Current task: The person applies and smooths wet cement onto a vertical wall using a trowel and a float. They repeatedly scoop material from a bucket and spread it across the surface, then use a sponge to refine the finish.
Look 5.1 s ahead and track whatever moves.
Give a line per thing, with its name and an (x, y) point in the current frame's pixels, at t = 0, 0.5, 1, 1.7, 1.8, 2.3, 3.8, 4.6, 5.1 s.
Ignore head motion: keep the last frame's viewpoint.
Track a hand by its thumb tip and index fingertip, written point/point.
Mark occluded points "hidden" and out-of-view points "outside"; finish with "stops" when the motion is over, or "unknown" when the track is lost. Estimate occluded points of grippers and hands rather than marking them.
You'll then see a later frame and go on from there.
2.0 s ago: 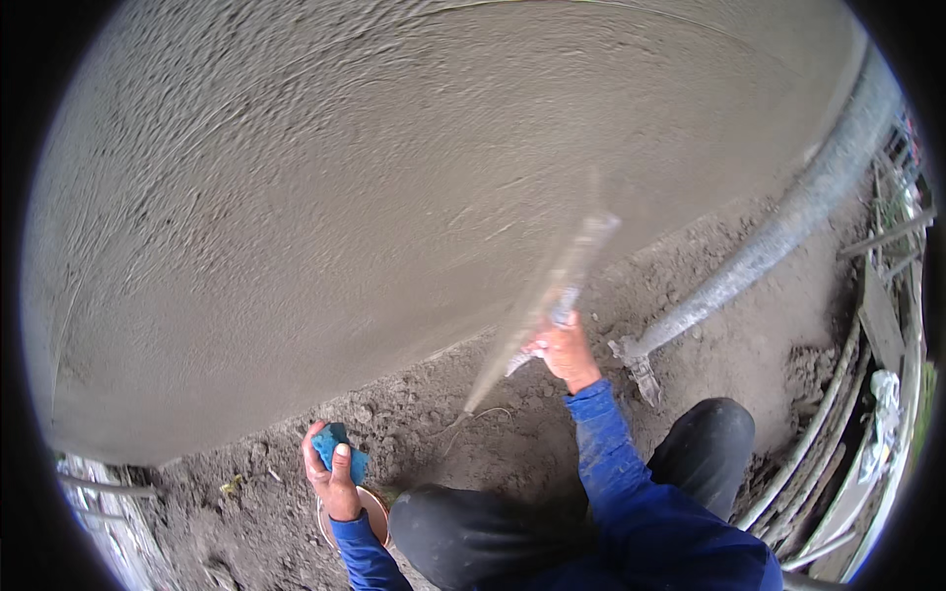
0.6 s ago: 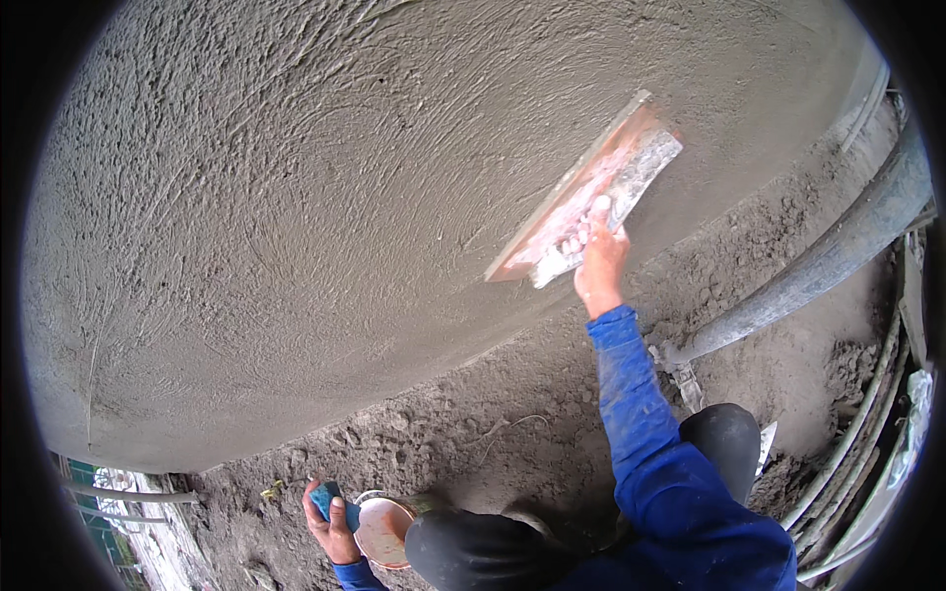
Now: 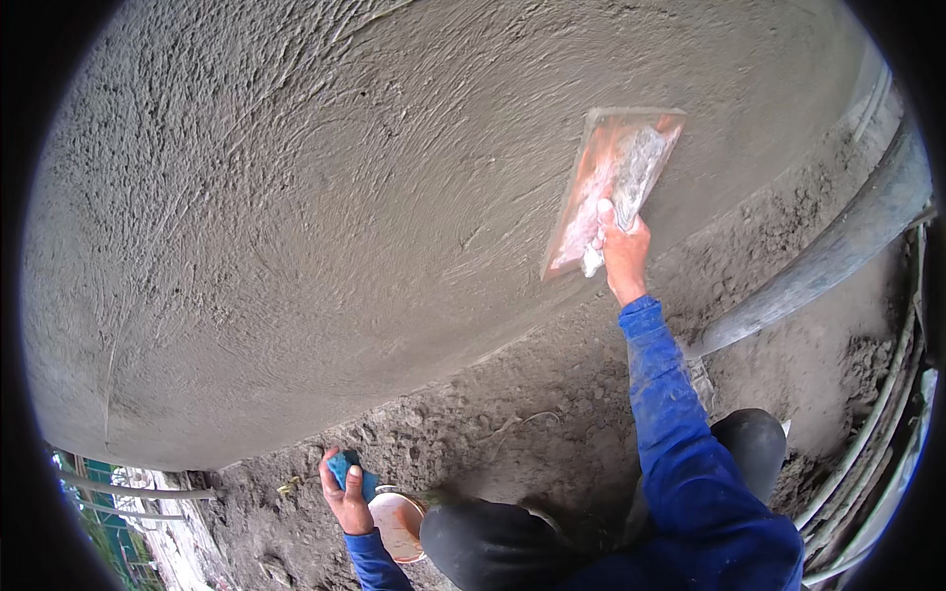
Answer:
orange plastering float: (612, 186) (588, 217) (548, 228) (582, 189) (523, 161) (612, 163) (529, 146) (601, 314) (696, 460)
blue sponge: (352, 474) (341, 469) (363, 438) (347, 481) (338, 479) (356, 453) (360, 458) (375, 482) (419, 570)
left hand: (357, 466)/(337, 449) (346, 462)/(327, 442) (365, 437)/(346, 416) (351, 473)/(337, 458) (342, 470)/(326, 454) (358, 447)/(341, 428) (367, 452)/(348, 433) (379, 480)/(373, 448) (425, 566)/(426, 562)
right hand: (597, 214)/(594, 217) (577, 242)/(577, 237) (559, 258)/(568, 248) (605, 215)/(601, 186) (575, 210)/(574, 180) (635, 187)/(623, 159) (592, 173)/(581, 149) (635, 320)/(622, 305) (731, 481)/(724, 447)

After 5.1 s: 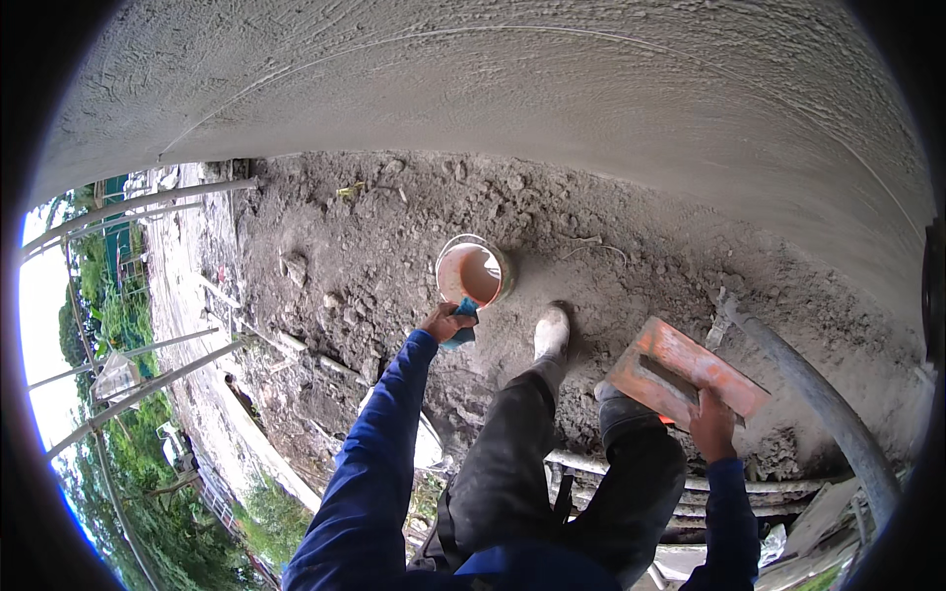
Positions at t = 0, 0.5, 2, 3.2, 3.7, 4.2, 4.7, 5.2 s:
orange plastering float: (686, 378) (702, 517) (709, 569) (885, 430) (884, 395) (829, 332) (810, 288) (895, 293)
blue sponge: (461, 322) (440, 245) (505, 389) (691, 461) (706, 448) (665, 420) (685, 427) (782, 332)
small orange bucket: (473, 273) (472, 278) (542, 364) (697, 434) (709, 428) (662, 398) (659, 390) (659, 390)
left hand: (470, 321)/(469, 317) (445, 236)/(446, 241) (507, 404)/(507, 386) (701, 466)/(687, 454) (719, 446)/(700, 435) (676, 418)/(660, 412) (693, 422)/(681, 416) (797, 332)/(792, 316)
right hand: (690, 410)/(703, 387) (696, 517)/(691, 528) (714, 574)/(699, 572) (887, 442)/(882, 435) (889, 412)/(887, 393) (840, 348)/(836, 331) (825, 295)/(820, 300) (901, 344)/(887, 323)

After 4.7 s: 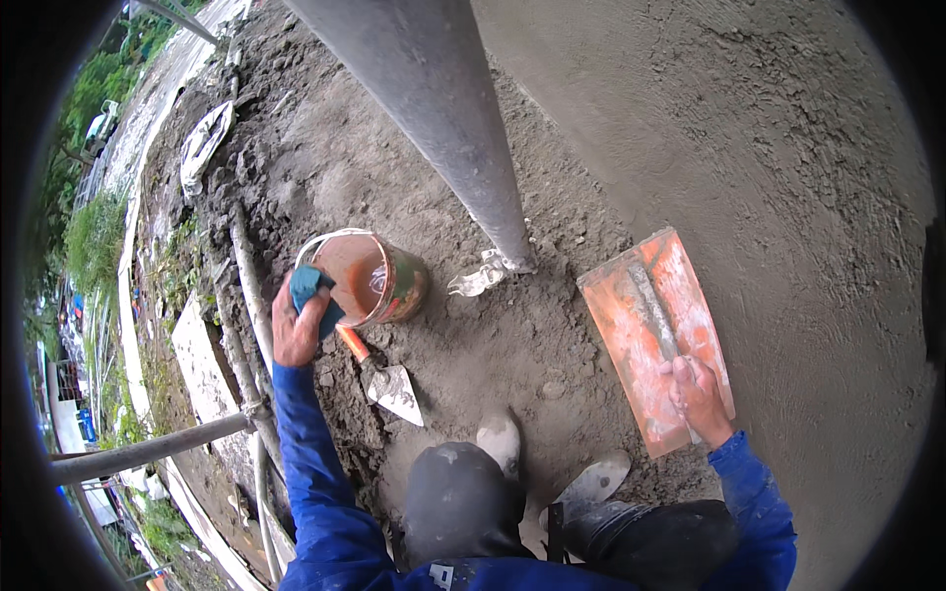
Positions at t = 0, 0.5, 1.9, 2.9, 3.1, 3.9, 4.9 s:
orange plastering float: (656, 340) (838, 400) hidden hidden hidden hidden hidden
blue sponge: (315, 297) (566, 365) hidden (636, 337) (634, 343) (594, 314) (625, 316)
left hand: (326, 299)/(327, 284) (591, 381)/(601, 365) unknown
right hand: (677, 364)/(663, 382) (798, 527)/(781, 471) unknown

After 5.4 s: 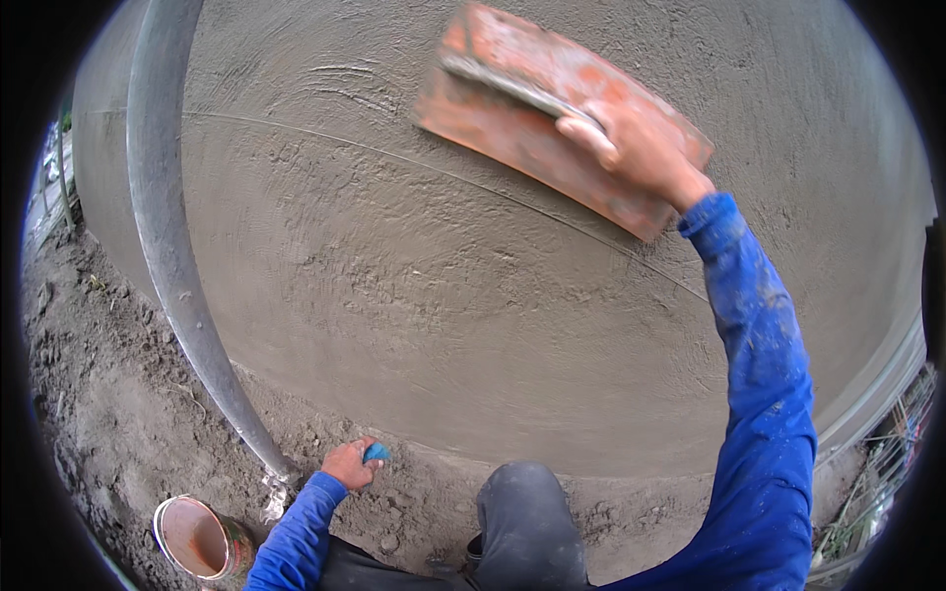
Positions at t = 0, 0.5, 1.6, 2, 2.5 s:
orange plastering float: (565, 118) (597, 212) (427, 247) (469, 216) (536, 282)
blue sponge: (375, 454) (382, 455) (359, 470) (348, 469) (351, 465)
left hand: (379, 465)/(372, 445) (383, 466)/(377, 445) (362, 481)/(353, 461) (352, 479)/(344, 461) (358, 475)/(351, 453)
right hand: (580, 121)/(601, 126) (601, 258)/(583, 256) (426, 306)/(447, 294) (455, 269)/(472, 262) (519, 331)/(536, 313)

